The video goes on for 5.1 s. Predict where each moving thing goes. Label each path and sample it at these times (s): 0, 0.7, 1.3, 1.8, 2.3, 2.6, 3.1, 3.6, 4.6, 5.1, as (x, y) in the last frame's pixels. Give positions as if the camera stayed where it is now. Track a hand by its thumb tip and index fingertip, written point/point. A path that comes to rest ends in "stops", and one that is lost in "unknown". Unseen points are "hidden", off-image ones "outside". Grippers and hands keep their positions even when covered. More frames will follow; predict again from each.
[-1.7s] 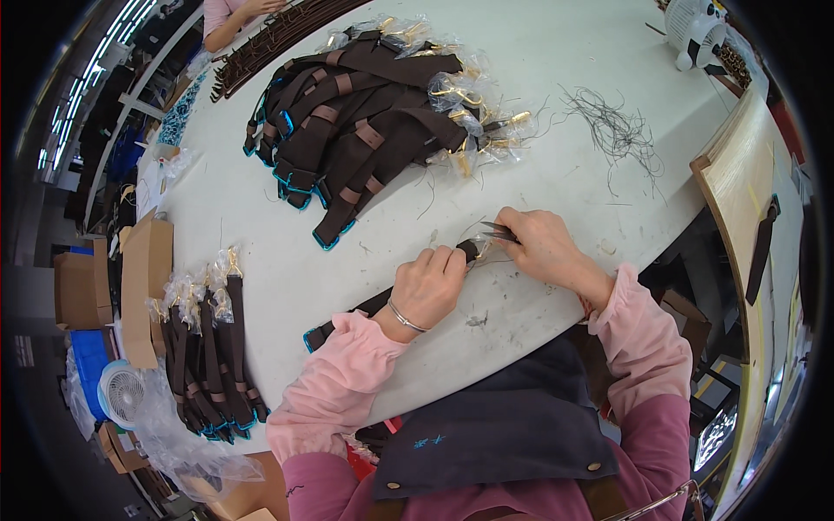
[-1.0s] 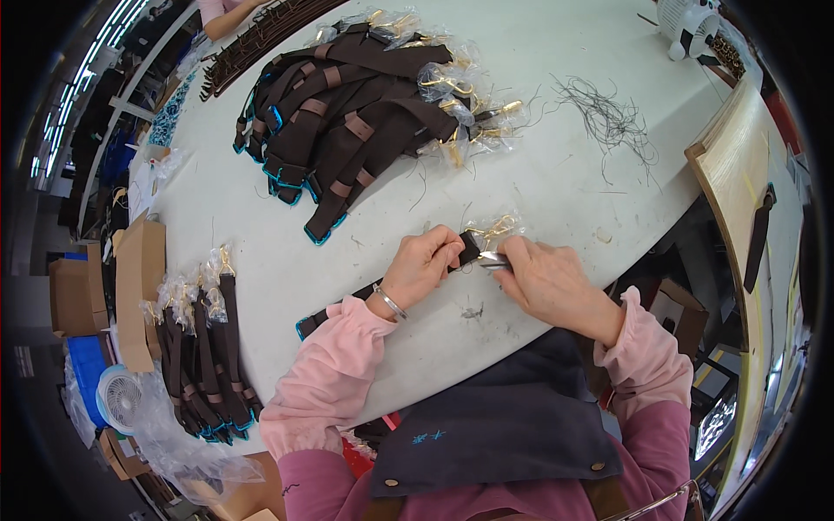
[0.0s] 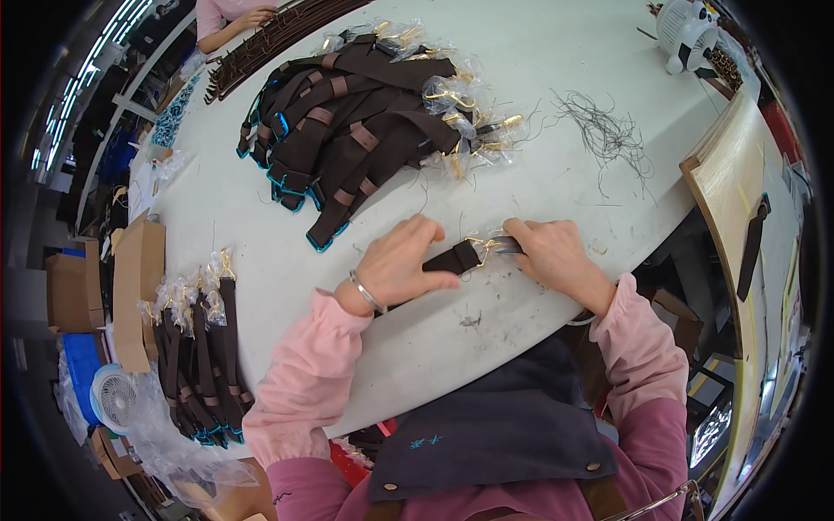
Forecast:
metal thread snips: (508, 244) (502, 226) (480, 234) (473, 241) (473, 244) (470, 245) (470, 253) (461, 245) (460, 248) (470, 246)
brown strap with gold clasp and blue buckle: (424, 271) (404, 280) (376, 290) (377, 292) (378, 292) (402, 289) (401, 290) (401, 291) (390, 293) (390, 293)
left hand: (442, 259)/(434, 228) (412, 275)/(397, 265) (438, 261)/(442, 255) (451, 267)/(445, 256) (444, 258)/(442, 253) stops
right hand: (509, 252)/(512, 230) (501, 238)/(507, 228) (481, 252)/(492, 232) (481, 253)/(480, 236) (481, 253)/(482, 240) (480, 252)/(480, 239) (480, 259)/(487, 247) (476, 250)/(474, 240) (473, 250)/(469, 245) (483, 250)/(488, 241)

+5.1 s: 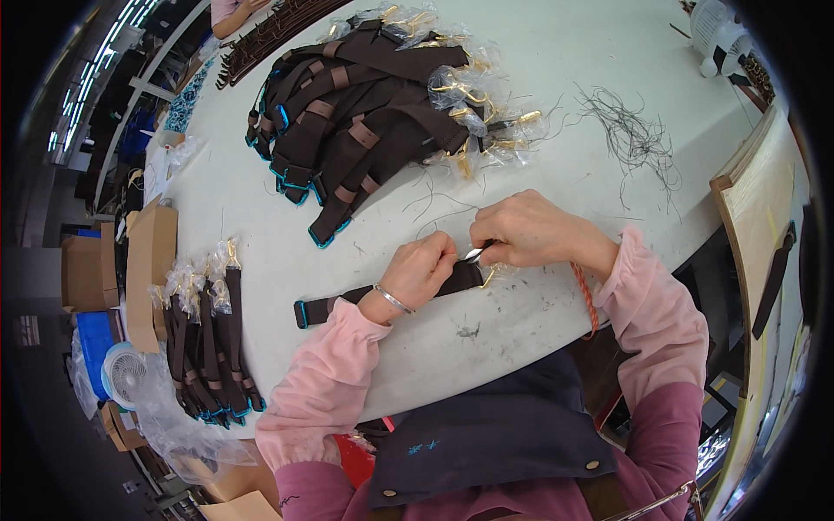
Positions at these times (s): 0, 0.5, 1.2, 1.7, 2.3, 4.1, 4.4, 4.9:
metal thread snips: (477, 251) (476, 253) (475, 256) (482, 263) (505, 269) (495, 273) stops
brown strap with gold clasp and blue buckle: (391, 293) (385, 290) (387, 289) (383, 290) (411, 280) (423, 281) stops
left hand: (451, 255)/(448, 255) (455, 255)/(451, 247) (455, 254)/(451, 246) (447, 239)/(441, 238) (474, 261)/(464, 250) (474, 263)/(469, 261) stops
right hand: (491, 257)/(497, 247) (488, 261)/(491, 248) (485, 263)/(489, 249) (498, 276)/(502, 265) (505, 283)/(519, 265) (515, 281)/(513, 274) (515, 280)/(511, 272) (495, 284)/(510, 275)

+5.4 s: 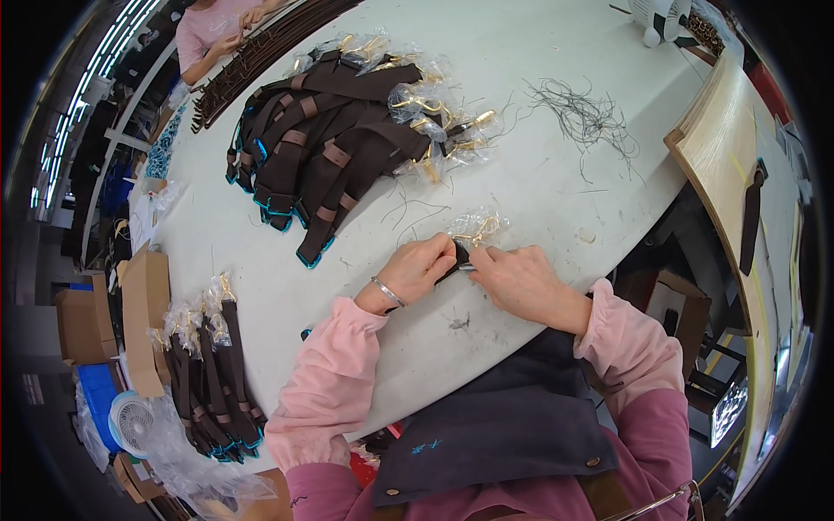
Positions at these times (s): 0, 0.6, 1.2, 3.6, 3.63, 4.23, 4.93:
metal thread snips: (469, 267) (489, 254) (496, 270) (398, 233) (405, 225) (503, 176) (473, 194)
brown strap with gold clasp and blue buckle: (410, 287) (400, 292) (382, 296) (368, 347) (367, 348) (381, 346) (381, 346)
brown strap with gold clasp and blue buckle: (336, 155) (336, 155) (336, 155) (336, 155) (336, 155) (345, 153) (359, 266)
left hand: (451, 259)/(444, 259) (429, 259)/(427, 234) (454, 275)/(453, 272) (444, 350)/(448, 300) (447, 350)/(450, 301) (342, 178)/(327, 156) (337, 264)/(339, 254)
right hand: (477, 276)/(487, 266) (484, 266)/(492, 237) (501, 284)/(505, 261) (422, 230)/(409, 208) (433, 223)/(417, 203) (499, 186)/(490, 156) (464, 224)/(475, 203)

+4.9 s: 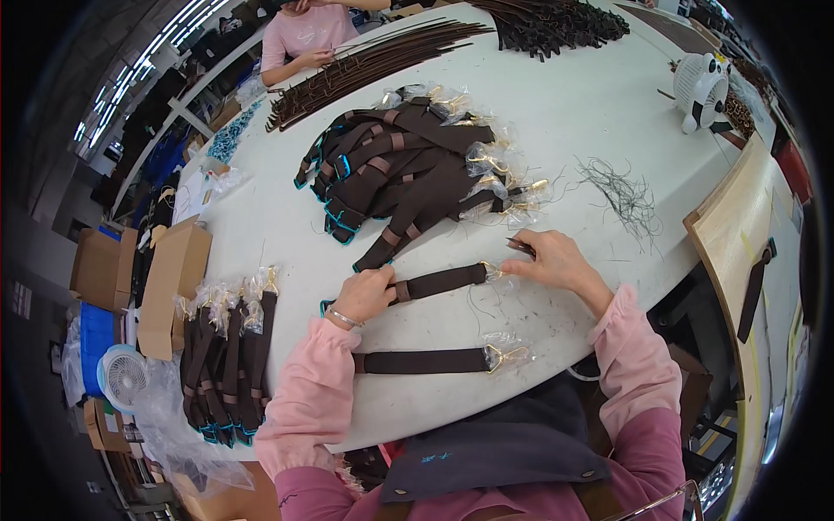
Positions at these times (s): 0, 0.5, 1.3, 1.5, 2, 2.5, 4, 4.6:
metal thread snips: (521, 247) (519, 267) (496, 272) (496, 275) (500, 271) (516, 272) (489, 295) (500, 285)
left hand: (389, 284)/(392, 276) (439, 289)/(450, 275) (475, 267)/(473, 270) (475, 268)/(474, 270) (474, 270)/(473, 270) (483, 317)/(477, 283) (476, 325)/(471, 311) (475, 316)/(475, 295)
right hand: (510, 271)/(521, 256) (518, 276)/(524, 271) (504, 281)/(502, 270) (503, 283)/(501, 273) (509, 283)/(504, 268) (511, 284)/(496, 272) (490, 309)/(481, 307) (506, 292)/(506, 289)

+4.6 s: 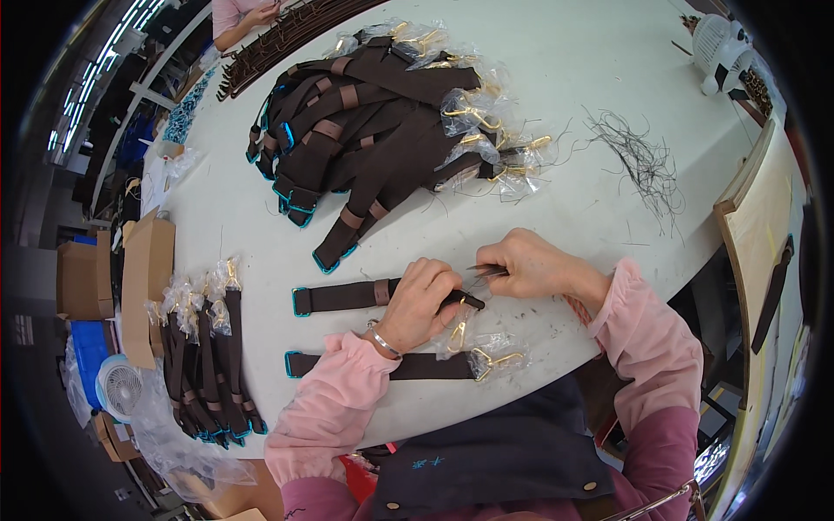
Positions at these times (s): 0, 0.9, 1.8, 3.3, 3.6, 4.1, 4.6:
metal thread snips: (489, 271) (472, 323) (485, 263) (475, 267) (502, 283) (517, 274) (498, 279)
left hand: (459, 308)/(457, 285) (466, 281)/(458, 268) (465, 266)/(463, 263) (458, 260)/(455, 258) (461, 251)/(458, 253) (465, 273)/(474, 256) (477, 269)/(478, 263)
right hand: (496, 280)/(496, 275) (487, 310)/(474, 288) (498, 270)/(498, 259) (487, 275)/(491, 265) (517, 294)/(522, 283) (523, 288)/(527, 268) (506, 294)/(514, 275)

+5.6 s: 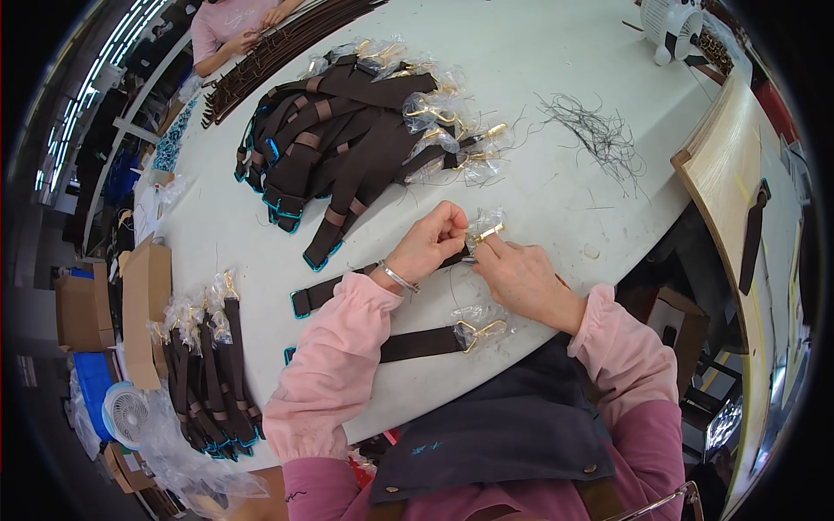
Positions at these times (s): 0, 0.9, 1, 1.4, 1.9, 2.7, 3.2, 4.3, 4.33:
metal thread snips: (470, 259) (463, 260) (486, 248) (473, 240) (568, 200) hidden hidden (714, 418) (715, 417)
brown strap with gold clasp and blue buckle: (382, 272) (380, 273) (394, 267) (389, 260) (387, 265) (417, 327) stops
short brown strap with blue buckle: (752, 236) (752, 236) (752, 236) (752, 236) (752, 236) (801, 278) hidden hidden hidden
left hand: (462, 245)/(459, 232) (440, 256)/(435, 246) (426, 269)/(425, 248) (379, 270)/(393, 254) (374, 258)/(378, 240) (473, 497)/(508, 481) (423, 508)/(451, 498) (473, 503)/(500, 488) (474, 503)/(501, 488)
right hand: (479, 271)/(490, 259) (480, 271)/(483, 256) (483, 262)/(492, 239) (473, 250)/(484, 231) (562, 213)/(586, 184) (797, 271)/(795, 270) unknown

